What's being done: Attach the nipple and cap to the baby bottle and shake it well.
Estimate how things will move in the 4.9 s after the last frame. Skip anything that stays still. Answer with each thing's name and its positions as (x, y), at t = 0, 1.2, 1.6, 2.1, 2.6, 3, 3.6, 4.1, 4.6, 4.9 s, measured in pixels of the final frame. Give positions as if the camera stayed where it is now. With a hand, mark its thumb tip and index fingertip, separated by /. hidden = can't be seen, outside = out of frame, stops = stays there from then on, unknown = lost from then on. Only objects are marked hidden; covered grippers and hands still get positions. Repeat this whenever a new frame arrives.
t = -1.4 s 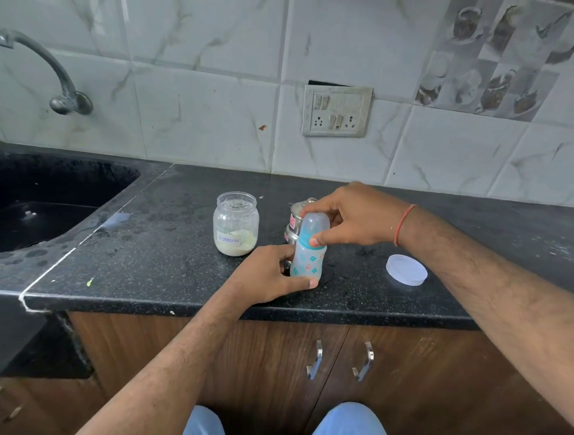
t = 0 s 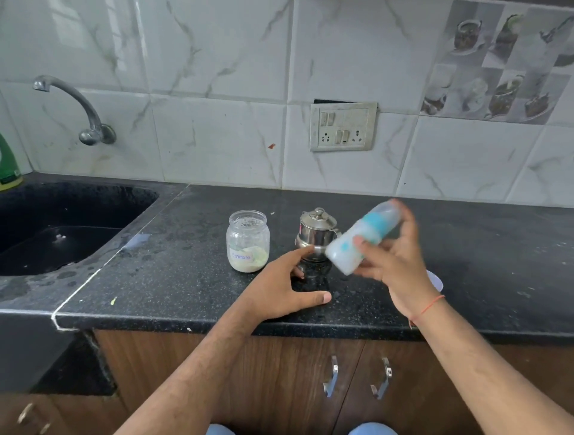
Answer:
baby bottle with teal collar: (362, 238) (377, 229) (360, 243) (373, 231) (390, 226) (367, 236) (353, 249) (343, 256) (361, 239) (373, 231)
left hand: (329, 297)/(312, 245) (327, 296)/(320, 253) (326, 296)/(318, 253) (326, 298)/(319, 253) stops
right hand: (362, 232)/(393, 204) (369, 233)/(400, 208) (359, 237)/(387, 207) (365, 233)/(393, 210) (374, 231)/(403, 211) (363, 236)/(390, 212) (356, 239)/(380, 209) (344, 245)/(366, 213) (358, 235)/(385, 210) (364, 232)/(391, 212)

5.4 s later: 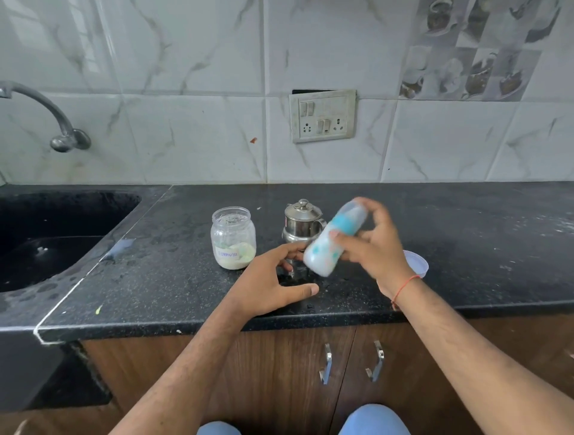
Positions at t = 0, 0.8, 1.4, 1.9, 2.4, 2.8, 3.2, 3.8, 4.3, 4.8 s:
baby bottle with teal collar: (335, 238) (353, 214) (335, 232) (318, 245) (312, 240) (374, 195) (333, 228) (340, 221) (325, 232) (318, 242)
left hand: (315, 290)/(307, 245) (317, 290)/(311, 245) (315, 289)/(309, 245) (314, 286)/(307, 253) (308, 271)/(297, 233) (315, 283)/(293, 227) (315, 285)/(296, 232) stops
right hand: (336, 227)/(359, 199) (344, 217)/(369, 193) (334, 225)/(358, 198) (313, 242)/(334, 210) (307, 255)/(337, 190) (353, 209)/(397, 176) (327, 230)/(357, 191) (329, 225)/(358, 193) (320, 232)/(346, 196) (314, 238)/(338, 197)

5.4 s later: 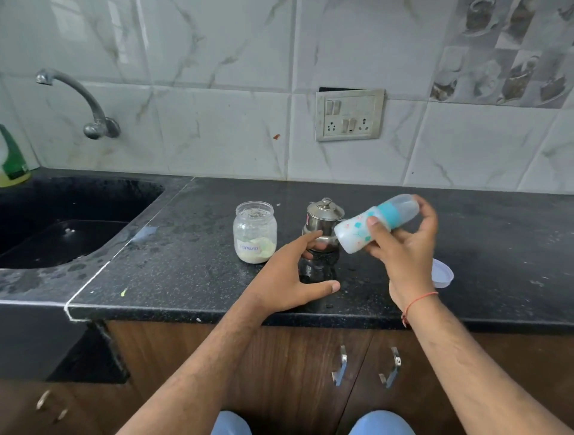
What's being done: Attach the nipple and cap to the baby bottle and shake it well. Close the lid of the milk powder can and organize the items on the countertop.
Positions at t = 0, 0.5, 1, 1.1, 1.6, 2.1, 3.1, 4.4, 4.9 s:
baby bottle with teal collar: (377, 222) (356, 235) (358, 243) (366, 241) (382, 225) (378, 220) stops
clear milk powder jar: (255, 233) (255, 233) (255, 233) (255, 233) (255, 233) (255, 233) (273, 242) (284, 251) (285, 252)
white plastic jar lid: (441, 274) (441, 274) (441, 274) (441, 274) (441, 274) (441, 274) (441, 280) (242, 229) (246, 229)
left hand: (335, 283)/(318, 231) (335, 285)/(319, 232) (335, 284)/(319, 232) (336, 285)/(320, 233) (335, 285)/(319, 232) (332, 281)/(322, 232) (292, 255)/(261, 218) (300, 272)/(278, 235) (300, 270)/(278, 237)
right hand: (362, 230)/(395, 203) (351, 235)/(381, 204) (352, 249)/(371, 206) (361, 249)/(374, 205) (375, 232)/(388, 195) (371, 230)/(383, 190) (415, 292)/(405, 258) (291, 241)/(255, 209) (285, 241)/(258, 223)

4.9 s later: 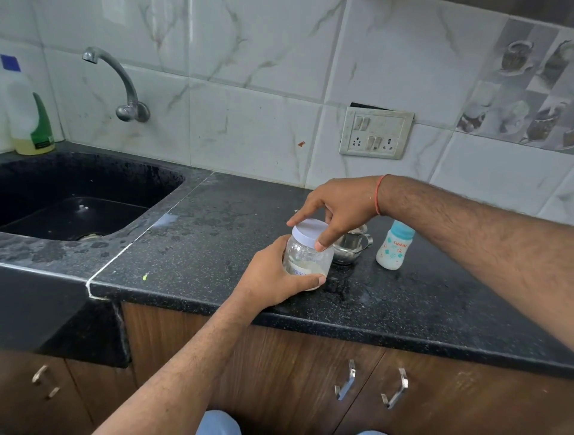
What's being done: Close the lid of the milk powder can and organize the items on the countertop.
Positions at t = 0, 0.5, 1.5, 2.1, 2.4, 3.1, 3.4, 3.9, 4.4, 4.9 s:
clear milk powder jar: (308, 258) (309, 259) (307, 258) (308, 257) (295, 247) (289, 239) stops
white plastic jar lid: (311, 232) (316, 234) (316, 234) (322, 234) (305, 224) (298, 216) stops
left hand: (322, 279)/(301, 243) (322, 280)/(302, 243) (321, 279)/(302, 243) (319, 281)/(303, 246) (307, 269)/(288, 237) (299, 263)/(284, 231) (297, 265)/(285, 233) (298, 266)/(289, 235) stops
right hand: (315, 248)/(288, 226) (294, 214)/(326, 219) (314, 250)/(295, 223) (311, 245)/(309, 215) (371, 233)/(382, 216) (371, 250)/(363, 225) (371, 249)/(359, 227) (367, 249)/(356, 228) (403, 249)/(419, 230) (380, 265)/(396, 245)

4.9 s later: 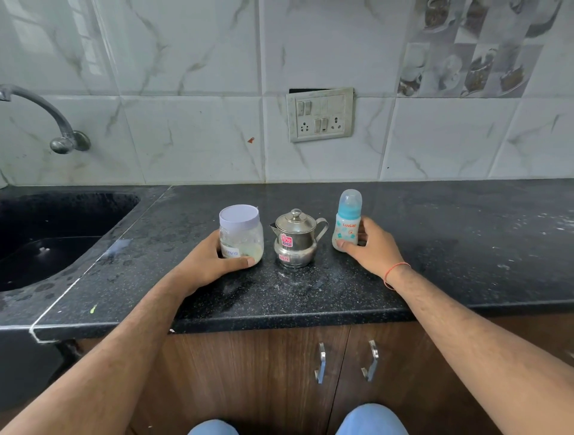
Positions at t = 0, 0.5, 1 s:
left hand: (253, 264)/(243, 236) (249, 249)/(232, 223) (252, 253)/(227, 203)
right hand: (336, 245)/(350, 222) (337, 247)/(371, 202) (332, 245)/(355, 200)

